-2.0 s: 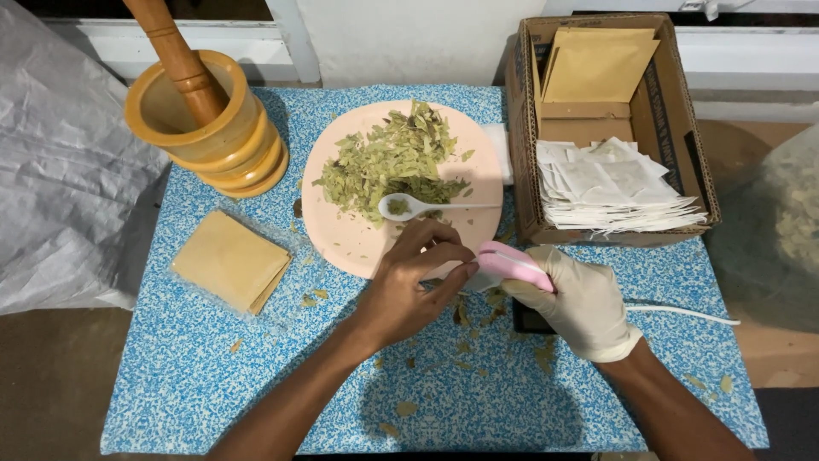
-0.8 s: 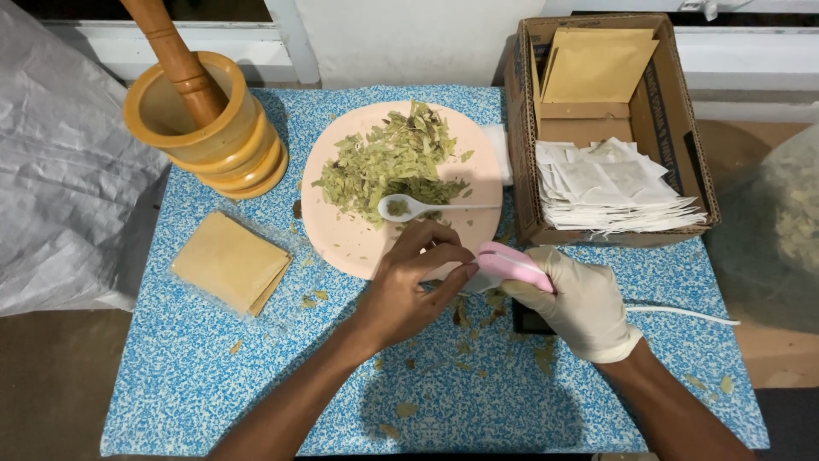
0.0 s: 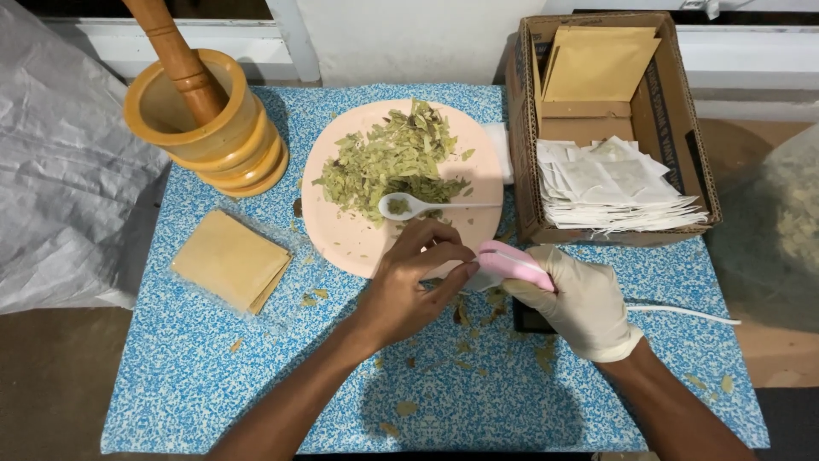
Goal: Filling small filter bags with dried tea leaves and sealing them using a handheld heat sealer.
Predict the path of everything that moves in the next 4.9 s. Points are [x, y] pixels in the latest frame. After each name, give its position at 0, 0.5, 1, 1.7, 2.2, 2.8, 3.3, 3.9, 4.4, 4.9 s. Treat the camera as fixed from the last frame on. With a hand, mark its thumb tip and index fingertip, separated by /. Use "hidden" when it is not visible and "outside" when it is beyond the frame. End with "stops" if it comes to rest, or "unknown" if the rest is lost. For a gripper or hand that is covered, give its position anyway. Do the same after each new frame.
pink handheld heat sealer: [527, 268] [528, 267] [529, 267] [528, 268] [529, 268] [554, 280] [636, 315] [623, 323] [662, 325] [662, 325]
white filter tea bag: [463, 273] [464, 272] [465, 272] [464, 274] [464, 274] [478, 262] [475, 258] [472, 247] [461, 223] [470, 239]
left hand: [470, 261]/[474, 260] [469, 262]/[473, 259] [469, 261]/[473, 260] [469, 259]/[471, 260] [470, 261]/[472, 260] [466, 263]/[469, 252] [465, 261]/[464, 249] [457, 250]/[454, 238] [439, 229]/[438, 224] [459, 247]/[433, 191]
right hand: [508, 276]/[524, 263] [507, 273]/[525, 263] [507, 271]/[522, 262] [510, 273]/[525, 264] [507, 271]/[522, 263] [514, 302]/[530, 229] [611, 330]/[633, 273] [568, 333]/[591, 254] [451, 238]/[464, 206] [485, 238]/[487, 229]

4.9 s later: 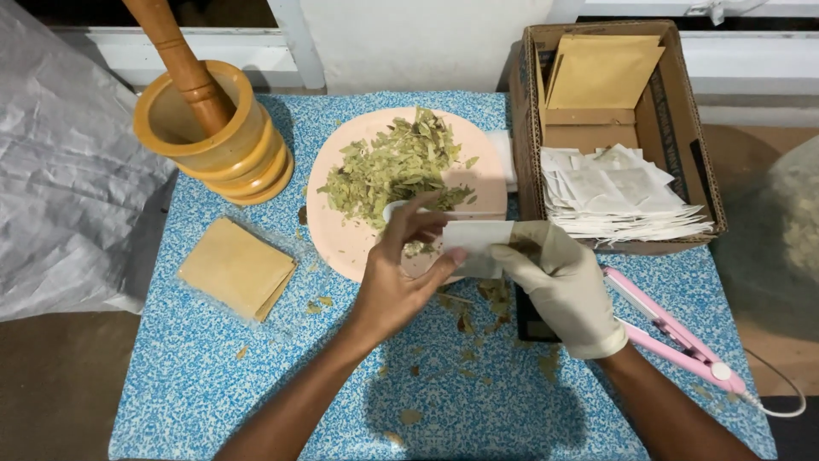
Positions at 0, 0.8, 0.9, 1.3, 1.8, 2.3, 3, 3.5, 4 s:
white filter tea bag: [473, 247] [454, 256] [449, 249] [405, 187] [379, 183] [380, 184] [374, 184] [363, 182] [430, 228]
brown paper envelope: [237, 268] [237, 268] [237, 268] [237, 268] [237, 268] [236, 261] [242, 270] [316, 320] [449, 292]
left hand: [462, 255]/[437, 200] [456, 266]/[463, 259] [445, 254]/[448, 249] [408, 188]/[403, 192] [376, 189]/[381, 189] [374, 190]/[380, 192] [368, 191]/[372, 190] [358, 185]/[356, 192] [438, 236]/[428, 245]
right hand: [488, 247]/[490, 237] [468, 265]/[478, 246] [465, 262]/[491, 234] [366, 314]/[341, 311] [315, 306]/[314, 323] [384, 264]/[380, 276] [324, 299]/[321, 309] [337, 320]/[320, 307] [482, 266]/[484, 271]

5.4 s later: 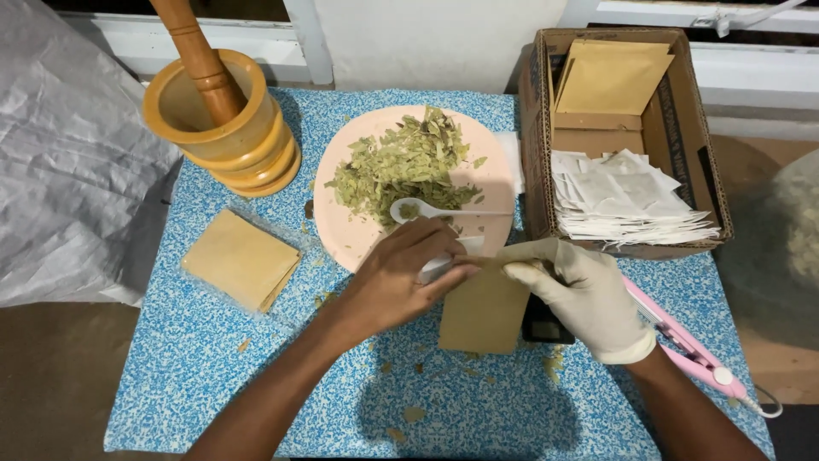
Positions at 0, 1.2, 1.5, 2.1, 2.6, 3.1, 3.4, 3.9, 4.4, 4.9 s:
white filter tea bag: [453, 254] [468, 264] [471, 263] [473, 262] [472, 264] [478, 269] [478, 269] [470, 271] [474, 270] [463, 268]
brown paper envelope: [484, 307] [473, 315] [472, 316] [472, 313] [474, 309] [472, 318] [472, 320] [468, 319] [473, 319] [481, 312]
left hand: [472, 268]/[462, 260] [476, 274]/[476, 272] [478, 272]/[476, 276] [473, 276]/[474, 279] [478, 276]/[477, 280] [475, 280]/[474, 284] [472, 282]/[471, 286] [475, 283]/[471, 287] [483, 289]/[477, 281] [476, 283]/[455, 302]
right hand: [507, 265]/[507, 250] [496, 273]/[490, 259] [499, 275]/[491, 260] [497, 275]/[486, 260] [497, 287]/[490, 269] [488, 282]/[484, 281] [494, 282]/[482, 284] [491, 286]/[485, 275] [508, 289]/[495, 298] [512, 284]/[495, 282]

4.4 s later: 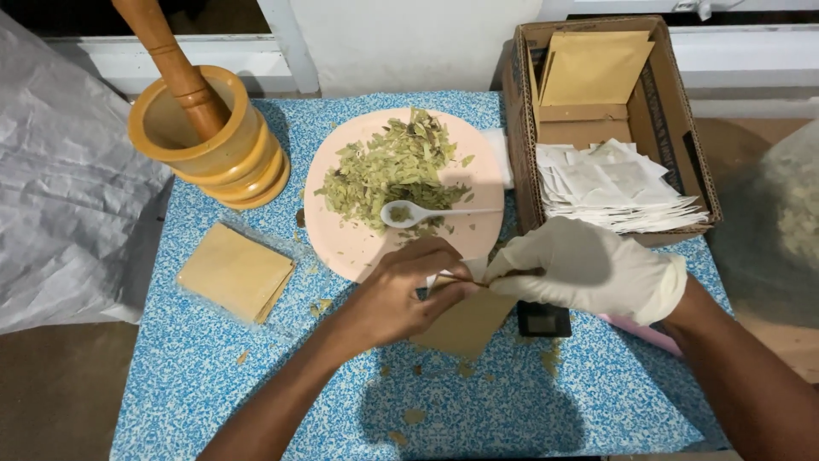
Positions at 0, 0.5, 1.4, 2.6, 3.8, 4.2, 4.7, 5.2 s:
white filter tea bag: [463, 270] [454, 269] [409, 226] [401, 211] [391, 218] [394, 216] [396, 199] hidden
brown paper envelope: [463, 319] [472, 311] [491, 274] [474, 221] [471, 237] [474, 242] [476, 230] [456, 237]
left hand: [473, 288]/[468, 281] [466, 283]/[450, 302] [419, 231]/[416, 230] [402, 219]/[404, 219] [410, 211]/[412, 221] [414, 213]/[416, 221] [420, 238]/[420, 224] [480, 283]/[476, 272]
right hand: [497, 287]/[487, 296] [501, 282]/[486, 281] [536, 248]/[536, 256] [534, 249]/[523, 244] [497, 243]/[498, 237] [500, 249]/[499, 242] [509, 267]/[510, 265] [491, 278]/[484, 242]

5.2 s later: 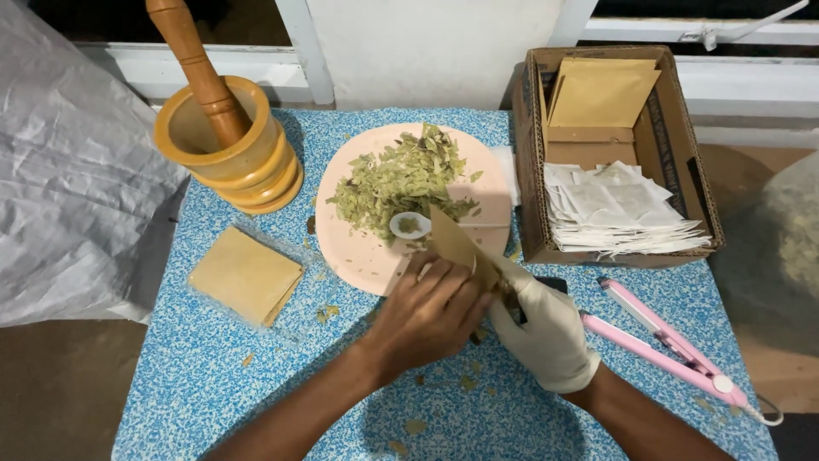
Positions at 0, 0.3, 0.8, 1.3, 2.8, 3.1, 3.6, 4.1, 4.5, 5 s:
white filter tea bag: hidden hidden hidden [407, 202] [411, 221] [430, 219] stops
brown paper envelope: [463, 251] [466, 244] [446, 241] [479, 236] [493, 238] [496, 240] stops
left hand: [486, 297]/[482, 286] [468, 285]/[466, 287] [472, 290]/[465, 288] [408, 219]/[409, 218] [427, 232]/[431, 243] [429, 233]/[431, 242] [431, 234]/[430, 238] [435, 233]/[436, 238] stops
right hand: [496, 292]/[491, 257] [496, 286]/[500, 292] [496, 291]/[478, 281] [539, 260]/[539, 242] [541, 253]/[554, 234] [549, 251]/[559, 235] [550, 251]/[559, 239] [556, 249]/[556, 249] [545, 249]/[542, 243] [551, 247]/[538, 237]

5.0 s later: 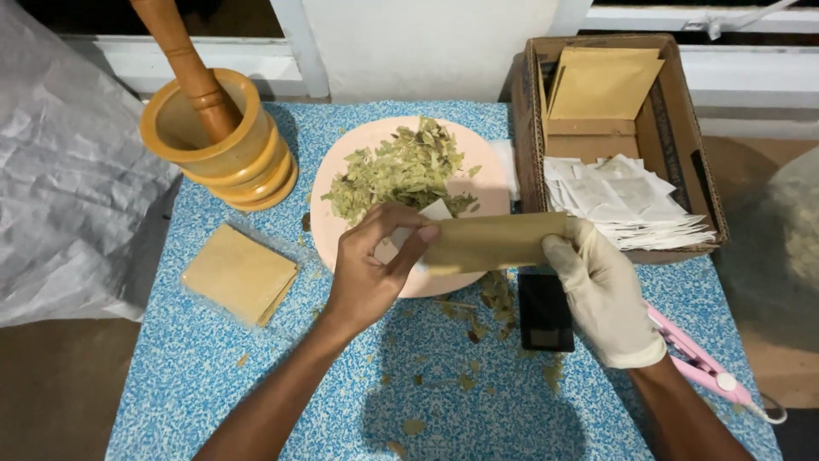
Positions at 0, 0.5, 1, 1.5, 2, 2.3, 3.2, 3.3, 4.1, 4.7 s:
white filter tea bag: [425, 218] [410, 244] [410, 241] [411, 238] [414, 231] [398, 193] [483, 242] [483, 242] [473, 235] [506, 273]
brown paper envelope: [495, 241] [506, 230] [505, 231] [502, 229] [506, 232] [480, 256] [460, 285] [460, 285] [450, 277] [467, 303]
left hand: [429, 229]/[434, 227] [448, 247]/[437, 244] [446, 243]/[432, 248] [445, 244]/[429, 248] [436, 239]/[429, 235] [405, 215]/[408, 206] [489, 329]/[484, 249] [487, 326]/[484, 249] [486, 318]/[468, 242] [490, 342]/[494, 284]
right hand: [551, 240]/[537, 231] [567, 230]/[551, 229] [566, 235]/[550, 223] [528, 245]/[532, 250] [534, 245]/[527, 215] [505, 278]/[484, 257] [533, 315]/[486, 269] [530, 312]/[492, 273] [517, 271]/[508, 265] [502, 275]/[493, 258]

